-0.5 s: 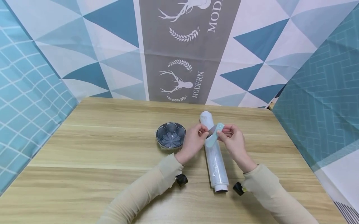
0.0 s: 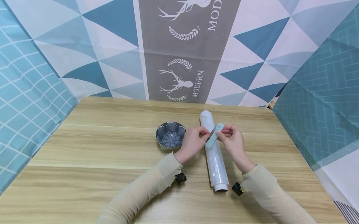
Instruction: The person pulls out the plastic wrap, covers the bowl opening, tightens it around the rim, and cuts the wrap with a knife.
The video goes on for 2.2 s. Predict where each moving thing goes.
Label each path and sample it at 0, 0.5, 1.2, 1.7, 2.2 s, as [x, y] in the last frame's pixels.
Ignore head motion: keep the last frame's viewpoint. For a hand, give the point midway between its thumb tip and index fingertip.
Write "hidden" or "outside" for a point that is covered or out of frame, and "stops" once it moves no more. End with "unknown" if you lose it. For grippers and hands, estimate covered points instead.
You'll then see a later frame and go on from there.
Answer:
light blue folding knife: [214, 136] [215, 136] [217, 137] [228, 141] [227, 151]
left hand: [207, 135] [208, 136] [206, 138] [194, 137] [185, 133]
right hand: [217, 131] [218, 131] [218, 130] [226, 131] [224, 143]

